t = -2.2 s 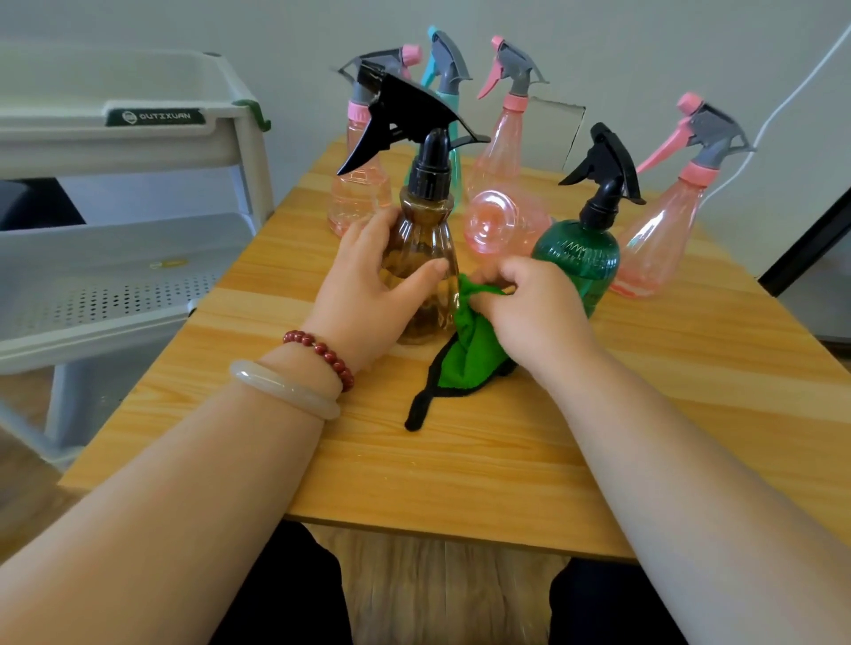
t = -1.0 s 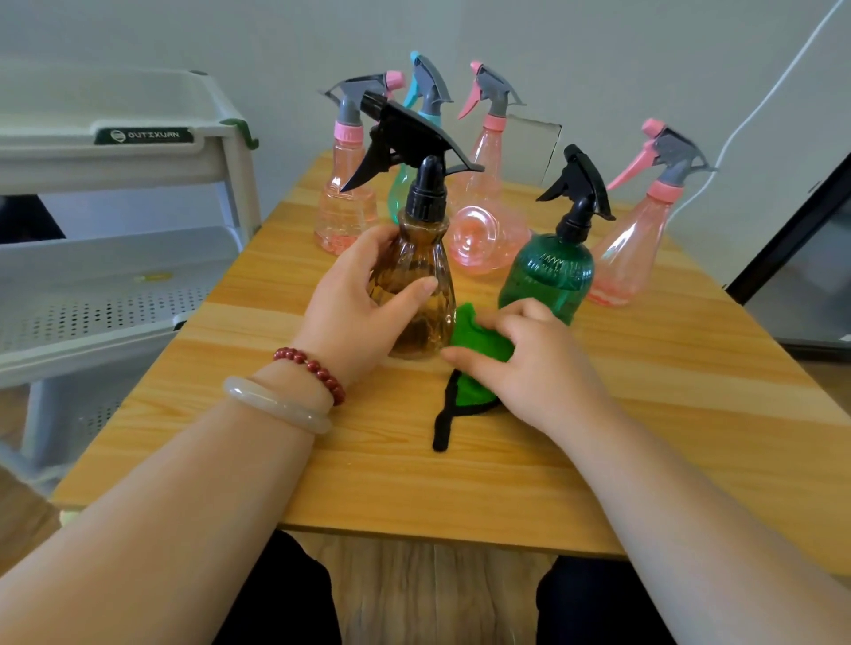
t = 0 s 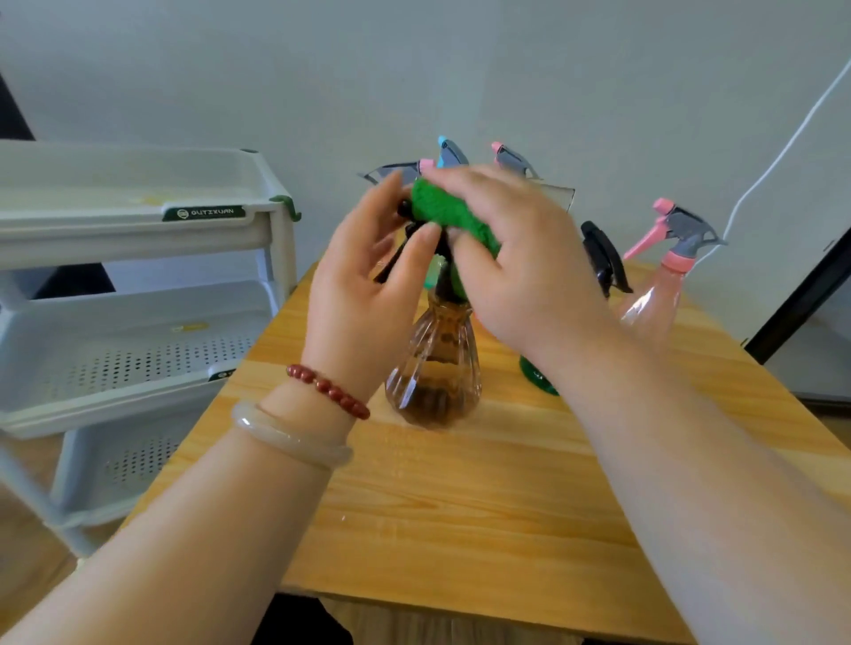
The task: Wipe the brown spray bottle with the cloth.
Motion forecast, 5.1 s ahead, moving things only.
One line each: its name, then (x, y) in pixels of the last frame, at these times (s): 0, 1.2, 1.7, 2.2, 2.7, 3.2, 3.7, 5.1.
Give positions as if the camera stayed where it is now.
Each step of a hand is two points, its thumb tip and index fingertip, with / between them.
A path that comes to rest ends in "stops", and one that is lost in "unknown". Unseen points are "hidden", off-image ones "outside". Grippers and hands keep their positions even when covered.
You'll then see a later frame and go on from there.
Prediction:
green cloth with black trim: (455, 219) (494, 247) (501, 269) (477, 296) (479, 309) (484, 284) (477, 314) (485, 379)
left hand: (429, 229)/(400, 171) (424, 223)/(438, 189) (425, 226)/(431, 173) (462, 329)/(452, 271) (458, 329)/(448, 271) (458, 327)/(448, 272) (459, 330)/(446, 276) (440, 324)/(446, 296)
right hand: (458, 221)/(432, 161) (503, 245)/(489, 223) (512, 268)/(517, 224) (477, 300)/(467, 278) (480, 295)/(461, 274) (483, 271)/(465, 247) (475, 293)/(454, 271) (489, 335)/(465, 315)

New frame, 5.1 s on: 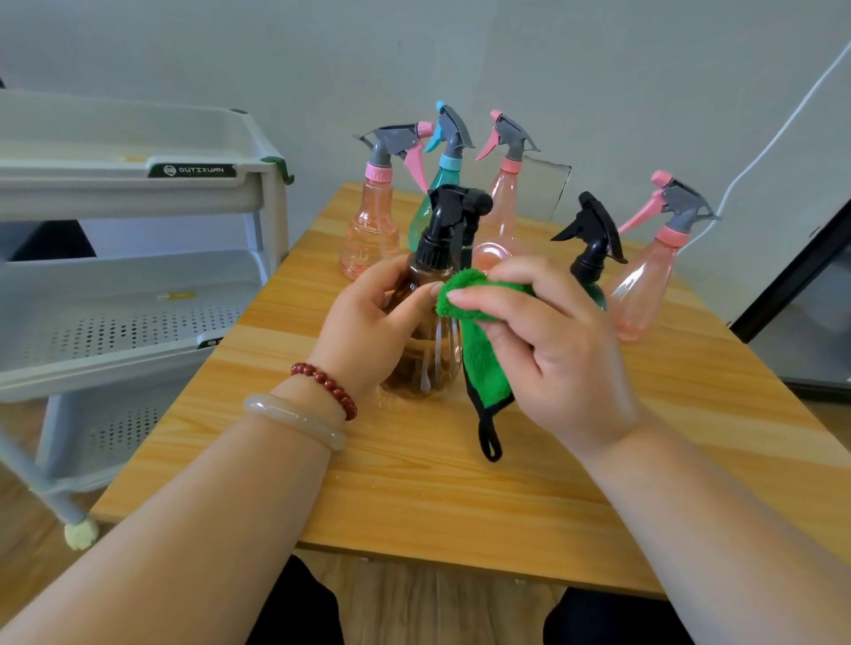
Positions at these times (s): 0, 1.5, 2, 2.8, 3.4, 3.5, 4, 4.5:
brown spray bottle: (425, 299) (421, 293) (423, 298) (421, 293) (425, 292) (420, 291) (413, 286) (401, 275)
green cloth with black trim: (481, 339) (513, 265) (506, 238) (476, 308) (478, 323) (457, 365) (468, 366) (485, 317)
left hand: (437, 287)/(443, 260) (440, 296)/(421, 252) (434, 292)/(428, 252) (430, 288)/(416, 249) (424, 288)/(425, 251) (422, 287)/(428, 252) (445, 303)/(423, 256) (407, 270)/(406, 263)
right hand: (487, 295)/(463, 275) (530, 243)/(514, 222) (522, 199)/(530, 170) (475, 260)/(451, 241) (474, 286)/(470, 261) (455, 322)/(451, 302) (468, 324)/(462, 303) (411, 359)/(475, 261)

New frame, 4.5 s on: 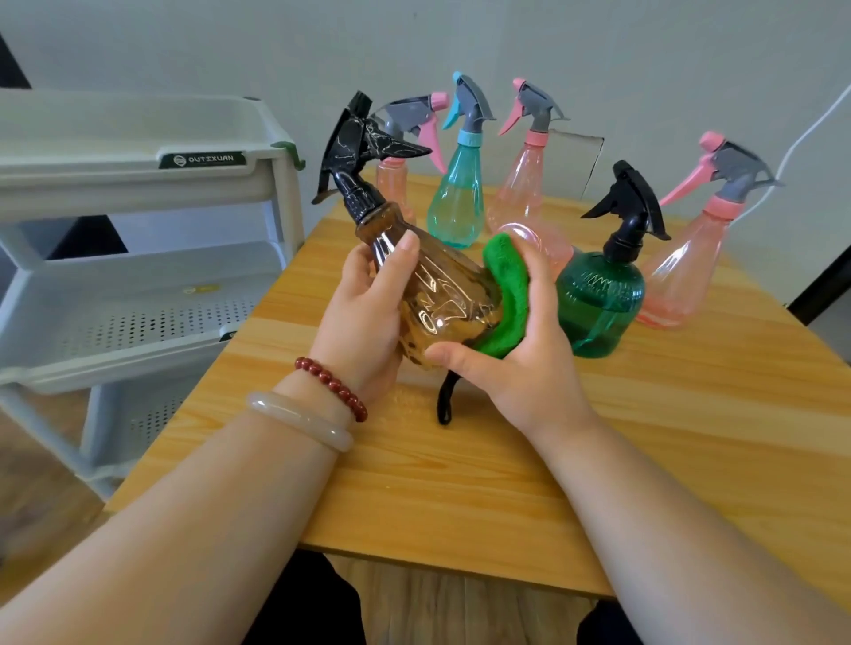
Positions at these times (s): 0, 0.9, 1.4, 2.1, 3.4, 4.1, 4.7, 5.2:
brown spray bottle: (415, 259) (420, 262) (407, 251) (418, 252) (436, 248) (447, 243) (469, 269) (439, 311)
green cloth with black trim: (507, 303) (511, 301) (480, 311) (475, 318) (514, 310) (526, 309) (540, 305) (530, 319)
left hand: (420, 253)/(421, 247) (443, 251)/(443, 261) (451, 264)/(426, 250) (453, 254)/(425, 255) (453, 257)/(458, 259) (453, 240)/(446, 211) (529, 348)/(518, 211) (505, 353)/(474, 272)
right hand: (425, 351)/(495, 241) (524, 272)/(525, 250) (481, 298)/(469, 271) (474, 307)/(459, 280) (529, 276)/(519, 243) (476, 298)/(512, 243) (534, 262)/(531, 242) (547, 285)/(524, 257)

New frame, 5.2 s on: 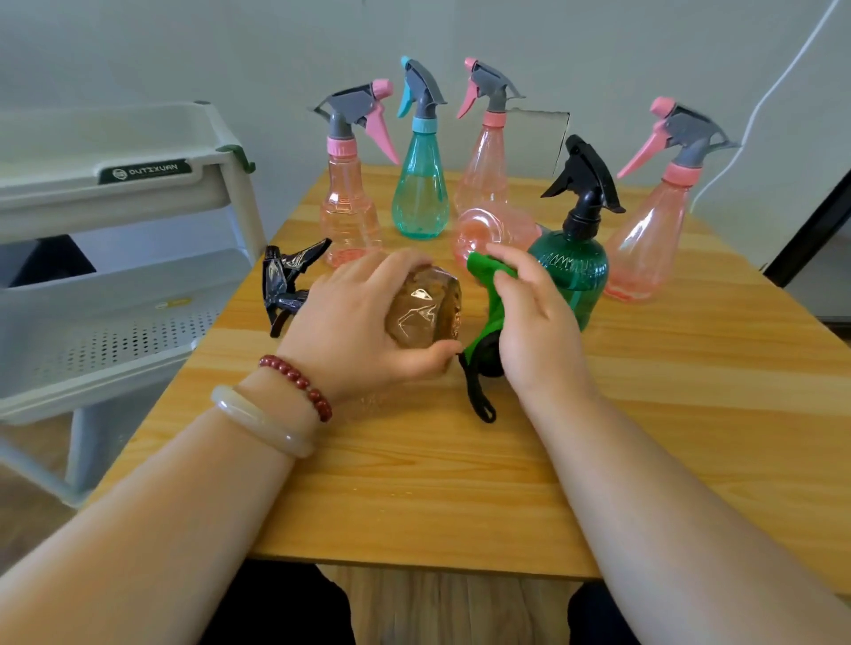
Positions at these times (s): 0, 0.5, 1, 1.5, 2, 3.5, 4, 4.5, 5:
green cloth with black trim: (489, 306) (459, 317) (457, 336) (460, 354) (446, 386) (448, 333) (454, 315) (456, 305) (456, 344)
left hand: (461, 343)/(429, 262) (407, 260)/(424, 250) (404, 256)/(425, 246) (408, 255)/(422, 222) (410, 251)/(416, 219) (388, 247)/(409, 235) (387, 254)/(411, 236) stops
right hand: (502, 269)/(478, 242) (451, 286)/(449, 271) (450, 303)/(444, 277) (465, 314)/(459, 308) (460, 335)/(461, 331) (443, 279)/(439, 263) (448, 269)/(425, 264) (451, 270)/(437, 251) (453, 303)/(447, 288)

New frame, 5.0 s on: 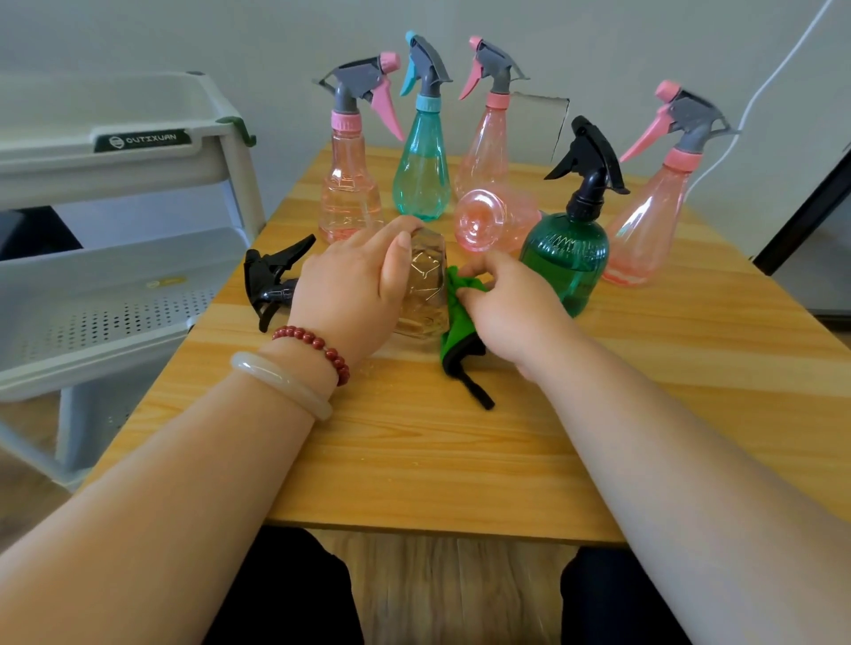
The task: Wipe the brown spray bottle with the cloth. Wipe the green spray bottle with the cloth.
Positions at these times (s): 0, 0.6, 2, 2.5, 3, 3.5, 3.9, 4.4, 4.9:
brown spray bottle: (388, 287) (389, 287) (384, 287) (385, 285) (390, 288) (390, 280) (427, 261) (395, 216) (376, 237)
green cloth with black trim: (460, 322) (455, 342) (453, 293) (453, 295) (458, 295) (449, 310) (466, 338) (462, 330) (456, 328)
left hand: (402, 228)/(421, 217) (401, 228)/(419, 214) (400, 231)/(418, 215) (401, 230)/(418, 214) (403, 239)/(408, 223) (363, 231)/(373, 223) (399, 223)/(383, 281) (435, 183)/(387, 194) (400, 253)/(363, 176)
right hand: (458, 281)/(452, 267) (463, 293)/(457, 280) (452, 252)/(447, 236) (454, 248)/(450, 226) (424, 248)/(437, 199) (378, 332)/(407, 226) (418, 300)/(482, 231) (408, 317)/(464, 231) (434, 305)/(453, 246)

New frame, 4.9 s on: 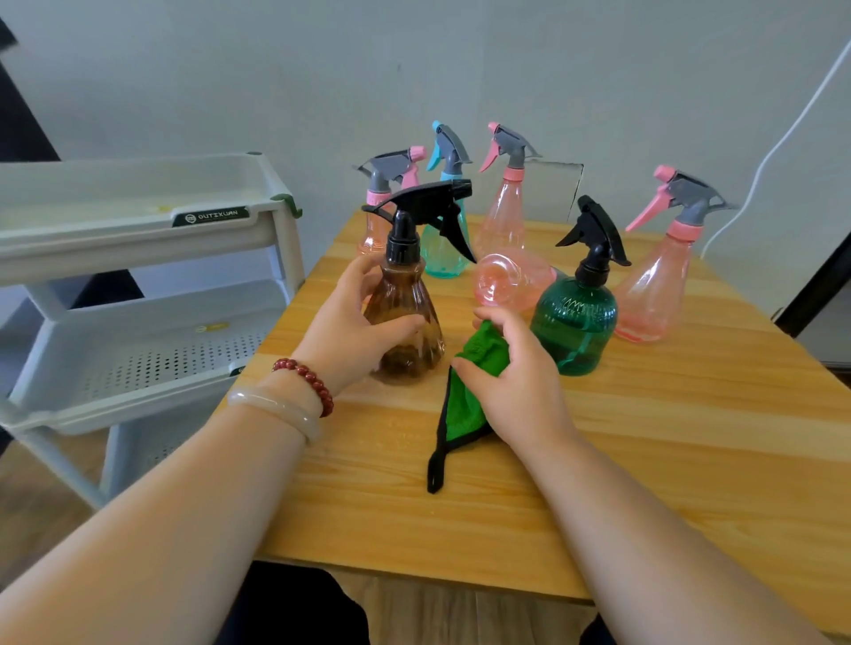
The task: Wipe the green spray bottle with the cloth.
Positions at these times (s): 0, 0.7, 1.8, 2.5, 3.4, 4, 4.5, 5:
brown spray bottle: (402, 299) (381, 272) (371, 259) stops
green cloth with black trim: (472, 383) (476, 384) (522, 371) (607, 373) (560, 370) (544, 295) (524, 300) (523, 281)
dark green spray bottle: (578, 309) (578, 309) (578, 309) (584, 311) (499, 333) (480, 341) (477, 353) (481, 354)
left hand: (422, 316)/(392, 249) (415, 280)/(364, 248) (448, 297)/(431, 261) (608, 288)/(580, 256) (520, 295)/(496, 273) (517, 277)/(489, 227) (506, 291)/(502, 283) (513, 289)/(498, 246)
right hand: (452, 361)/(470, 309) (460, 352)/(477, 308) (516, 333)/(521, 294) (614, 332)/(623, 307) (549, 323)/(564, 306) (537, 237)/(526, 213) (508, 247)/(484, 233) (527, 226)/(497, 209)

